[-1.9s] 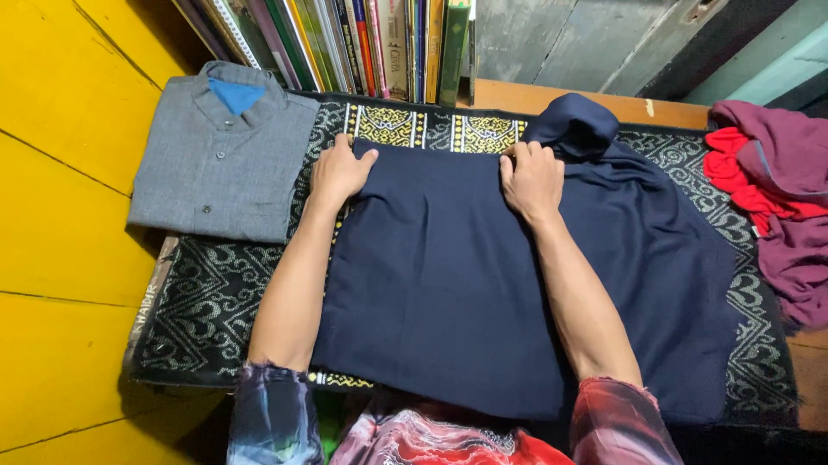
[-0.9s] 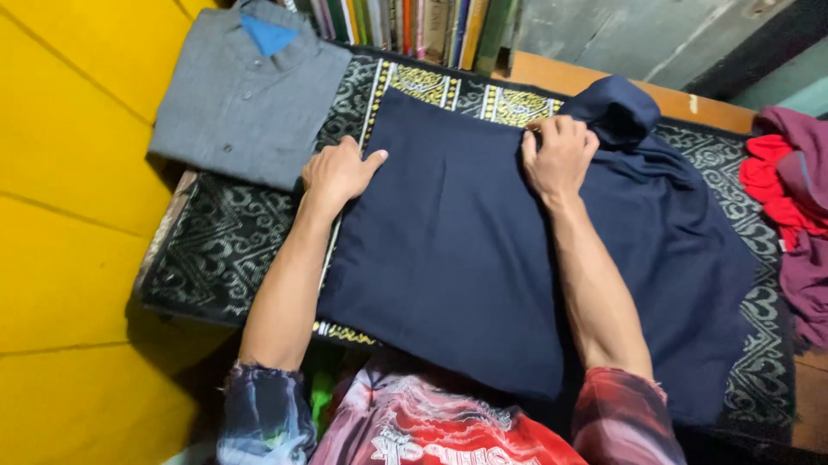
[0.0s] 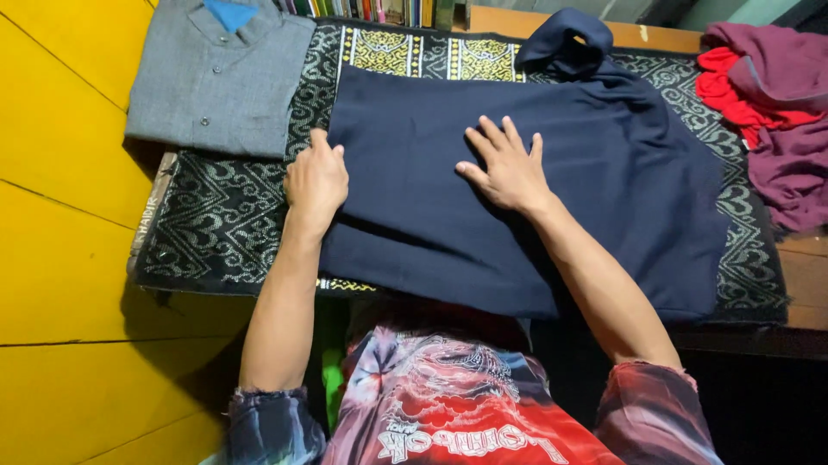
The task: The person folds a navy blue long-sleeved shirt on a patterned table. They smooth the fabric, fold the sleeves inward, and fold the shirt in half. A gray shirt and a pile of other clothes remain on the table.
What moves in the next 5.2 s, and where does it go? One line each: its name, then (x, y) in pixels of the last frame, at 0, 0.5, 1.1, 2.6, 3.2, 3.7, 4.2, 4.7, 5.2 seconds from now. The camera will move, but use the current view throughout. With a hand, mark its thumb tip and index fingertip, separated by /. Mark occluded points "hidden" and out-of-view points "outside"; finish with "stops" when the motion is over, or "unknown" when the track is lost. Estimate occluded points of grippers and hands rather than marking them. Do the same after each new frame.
navy blue long-sleeved shirt: (517, 191) (529, 199) (497, 201) (489, 192) (494, 189) (487, 189) (495, 189) (506, 203) (520, 195)
left hand: (337, 150)/(323, 140) (398, 142)/(391, 112) (509, 154)/(502, 121) (623, 139)/(627, 109) (626, 139)/(625, 109) (626, 137)/(623, 109) (615, 128)/(622, 107) (489, 151)/(490, 115) (401, 100)/(399, 70)
right hand: (461, 166)/(471, 134) (472, 167)/(476, 142) (642, 155)/(657, 139) (648, 91)/(651, 87) (706, 65)/(699, 83) (686, 102)/(706, 101) (655, 132)/(678, 113) (642, 140)/(665, 114) (476, 109)/(473, 86)

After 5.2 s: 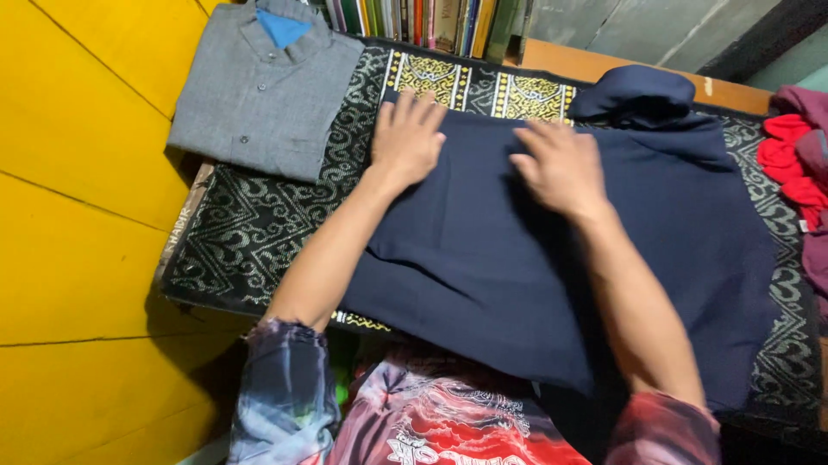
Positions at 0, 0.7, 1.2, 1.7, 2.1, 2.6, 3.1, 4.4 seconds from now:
navy blue long-sleeved shirt: (556, 252) (557, 246) (549, 257) (557, 280) (563, 280) (570, 286) (565, 281) (539, 260)
left hand: (441, 137)/(442, 106) (418, 150)/(421, 135) (364, 281)/(342, 272) (376, 316)/(351, 269) (376, 300)/(359, 281) (368, 327)/(346, 296) (461, 367)/(458, 365) (632, 353)/(650, 315)
right hand: (519, 157)/(519, 132) (488, 150)/(491, 133) (430, 337)/(440, 312) (451, 338)/(455, 323) (506, 357)/(512, 346) (563, 358)/(568, 347) (605, 393)/(609, 391) (718, 372)/(748, 356)

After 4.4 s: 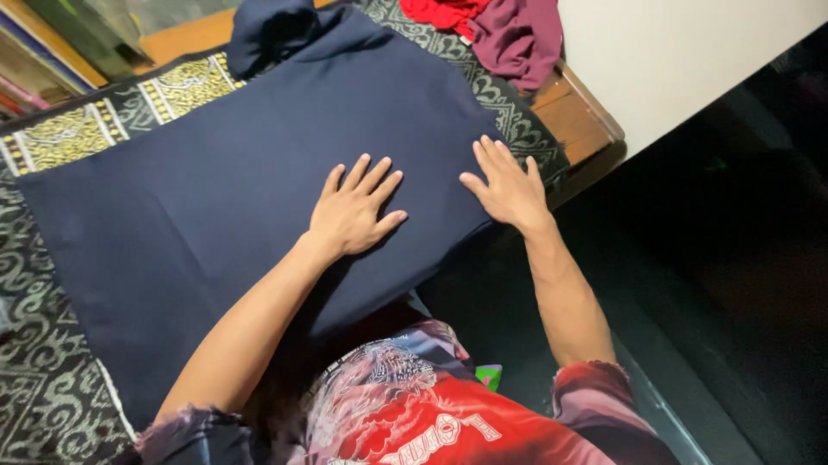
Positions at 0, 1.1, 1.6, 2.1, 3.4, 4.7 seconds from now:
navy blue long-sleeved shirt: (278, 207) (288, 201) (299, 205) stops
left hand: (401, 215)/(395, 176) (342, 173)/(335, 143) (135, 286)/(86, 265) (228, 161)/(204, 132) (232, 165)/(207, 138) (389, 78)/(379, 52)
right hand: (464, 176)/(477, 148) (408, 119)/(420, 88) (208, 212)/(192, 170) (283, 145)/(271, 110) (302, 116)/(302, 87) (407, 77)/(403, 55)

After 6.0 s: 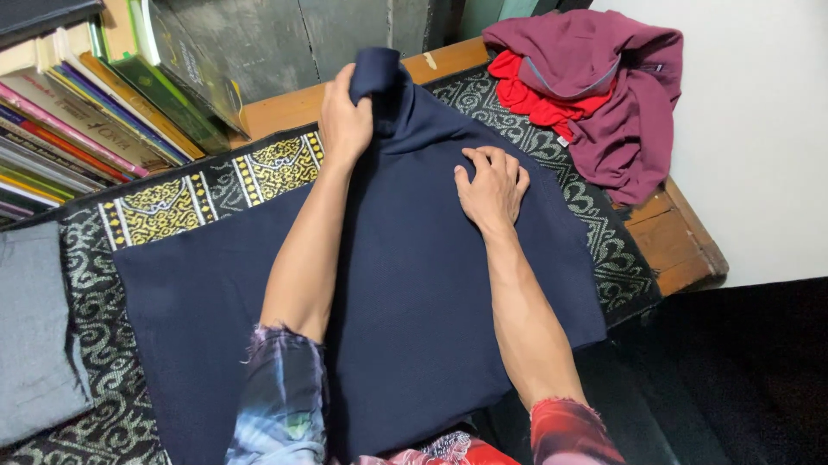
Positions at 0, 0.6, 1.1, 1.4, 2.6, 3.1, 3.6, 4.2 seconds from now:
navy blue long-sleeved shirt: (369, 297) (361, 298) (366, 292) (363, 294) (343, 311) stops
left hand: (359, 100)/(351, 65) (422, 140)/(430, 125) (428, 111)/(415, 87) (417, 92)/(402, 69) (191, 272)/(153, 251) (212, 267)/(203, 238) (217, 264)/(204, 237) (220, 266)/(204, 240)
right hand: (459, 169)/(466, 153) (469, 166)/(465, 153) (466, 164)/(466, 152) (468, 167)/(476, 147) (440, 177)/(455, 150) (225, 295)/(217, 259) (415, 172)/(433, 147) (414, 186)/(434, 161)

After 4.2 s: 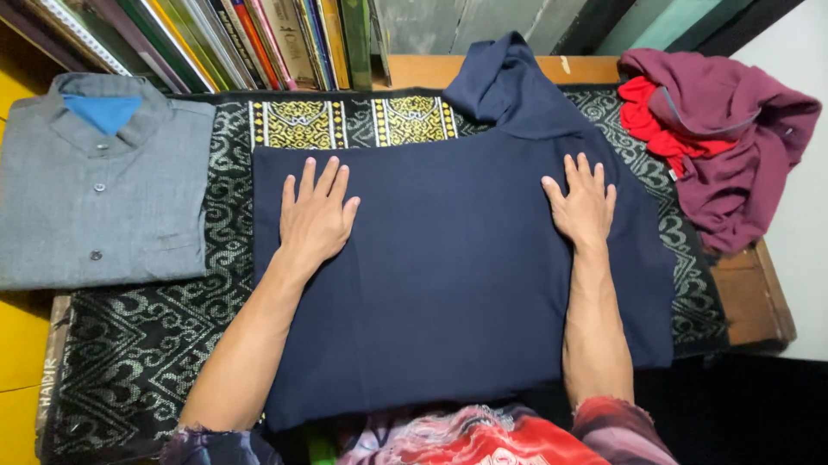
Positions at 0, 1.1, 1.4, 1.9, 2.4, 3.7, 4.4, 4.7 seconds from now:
left hand: (356, 200)/(343, 172) (357, 208)/(343, 180) (360, 205)/(348, 176) (521, 194)/(515, 165) (332, 191)/(301, 166) (393, 189)/(382, 161) (383, 191)/(375, 164) (389, 187)/(382, 161)
right hand: (547, 178)/(567, 160) (544, 187)/(561, 163) (547, 185)/(564, 162) (548, 179)/(550, 156) (510, 196)/(518, 168) (548, 172)/(571, 148) (563, 178)/(580, 150) (556, 173)/(578, 149)

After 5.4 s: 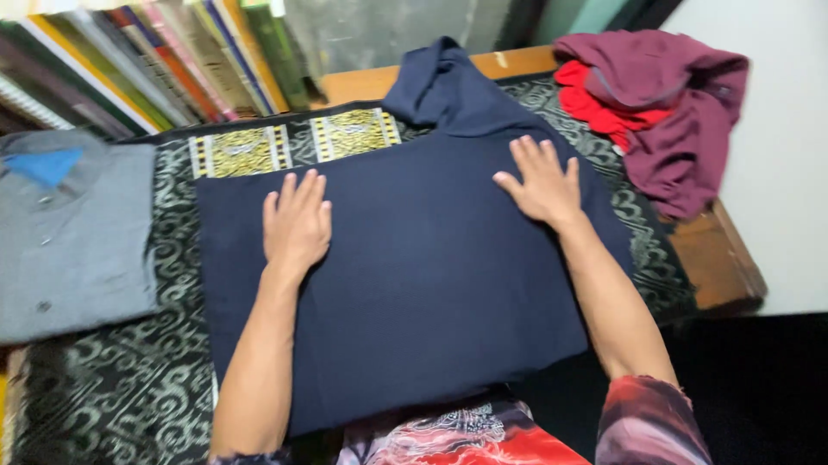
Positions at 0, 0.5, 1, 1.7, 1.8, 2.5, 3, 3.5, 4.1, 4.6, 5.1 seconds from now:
left hand: (325, 205)/(321, 180) (317, 211)/(316, 187) (326, 208)/(320, 184) (315, 212)/(312, 188) (324, 213)/(318, 187) (331, 208)/(330, 183) (320, 211)/(317, 188) (318, 215)/(319, 192) (327, 214)/(322, 184) (465, 201)/(452, 172) (279, 224)/(233, 206)
right hand: (500, 177)/(516, 146) (367, 238)/(364, 201) (505, 174)/(518, 146) (375, 235)/(370, 200) (428, 207)/(431, 174) (363, 258)/(355, 219) (505, 172)/(521, 145) (351, 259)/(341, 222) (489, 165)/(503, 140) (485, 167)/(494, 143) (485, 173)/(500, 142)

